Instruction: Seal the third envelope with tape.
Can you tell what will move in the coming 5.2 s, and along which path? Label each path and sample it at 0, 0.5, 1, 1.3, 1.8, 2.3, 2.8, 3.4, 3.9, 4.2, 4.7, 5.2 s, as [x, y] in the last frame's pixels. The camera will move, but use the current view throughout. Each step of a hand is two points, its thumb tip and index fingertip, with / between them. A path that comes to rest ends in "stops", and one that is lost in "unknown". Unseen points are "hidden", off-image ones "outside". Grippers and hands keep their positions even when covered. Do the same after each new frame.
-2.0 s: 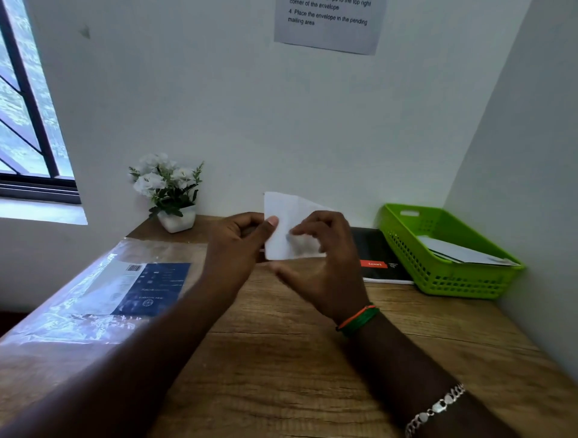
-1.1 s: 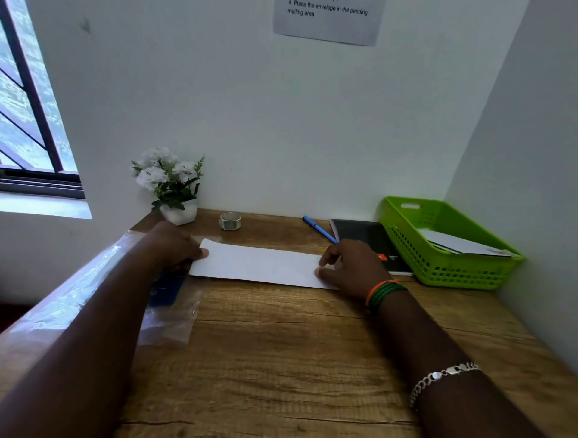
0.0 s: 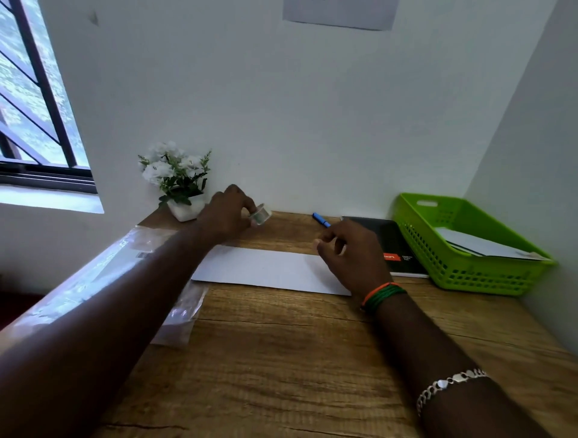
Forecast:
small roll of stamps: [260, 215] [306, 237] [308, 244] [306, 243] [304, 246] [282, 220] [249, 218] [244, 220] stops
small green postage stamp: hidden hidden hidden hidden [313, 240] [333, 230] [338, 234] [318, 235] [315, 249] [346, 238] [352, 259] [338, 269]
left hand: [253, 224]/[255, 215] [309, 242]/[306, 243] [308, 253]/[303, 251] [307, 251]/[302, 251] [308, 248]/[302, 252] [282, 225]/[276, 224] [255, 219]/[245, 212] [312, 236]/[308, 235] [314, 240]/[314, 242] [326, 258]/[317, 237] [338, 304]/[325, 262] [344, 307]/[329, 265]
right hand: [317, 242]/[322, 241] [310, 237]/[315, 222] [320, 233]/[318, 234] [319, 232]/[318, 232] [322, 230]/[319, 235] [344, 225]/[345, 229] [338, 233]/[347, 221] [326, 238]/[325, 234] [315, 240]/[317, 241] [353, 234]/[352, 237] [359, 255]/[357, 263] [346, 266]/[347, 274]

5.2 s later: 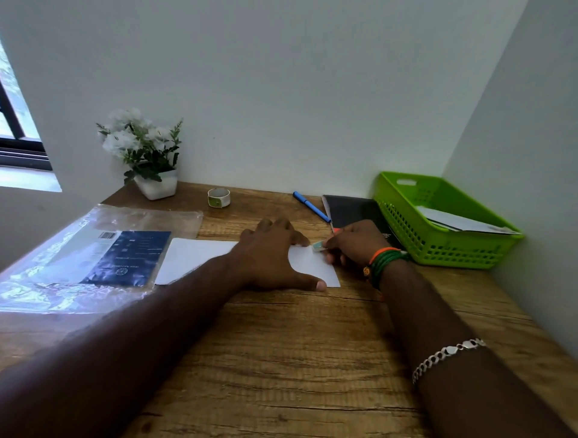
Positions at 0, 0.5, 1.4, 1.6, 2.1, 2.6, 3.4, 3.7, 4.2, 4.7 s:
left hand: [324, 284]/[308, 243] [324, 282]/[312, 241] [322, 284]/[314, 242] [322, 284]/[314, 243] [323, 284]/[314, 243] [322, 283]/[314, 243] [313, 261]/[314, 241] stops
right hand: [326, 244]/[326, 251] [327, 247]/[327, 255] [320, 248]/[325, 251] [323, 250]/[327, 248] [326, 236]/[331, 237] [319, 246]/[318, 245] [326, 260]/[319, 248] [323, 265]/[312, 246] [336, 254]/[314, 251] [336, 250]/[323, 250]

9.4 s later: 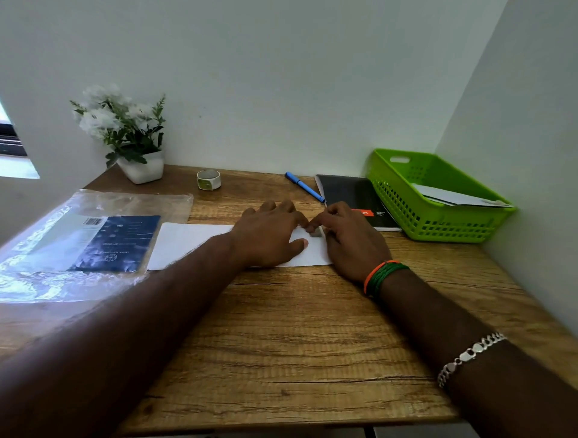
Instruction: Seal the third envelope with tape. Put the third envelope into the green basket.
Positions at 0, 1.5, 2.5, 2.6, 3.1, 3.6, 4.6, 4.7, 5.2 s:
white envelope: [242, 245] [242, 245] [242, 245] [242, 245] [242, 245] [242, 245] [264, 257] [286, 256] [384, 263]
small green postage stamp: [315, 232] [315, 232] [315, 232] [315, 232] [315, 232] [315, 232] [354, 247] [382, 246] [514, 276]
left hand: [308, 243]/[308, 221] [308, 243]/[308, 220] [308, 243]/[307, 220] [308, 242]/[308, 219] [308, 243]/[308, 220] [309, 243]/[306, 217] [185, 226]/[165, 203] [194, 229]/[186, 216] [292, 206]/[298, 207]
right hand: [327, 227]/[309, 227] [330, 229]/[310, 231] [331, 226]/[320, 233] [328, 230]/[313, 234] [330, 231]/[312, 234] [335, 221]/[320, 213] [343, 232]/[342, 223] [367, 230]/[368, 222] [479, 274]/[473, 270]

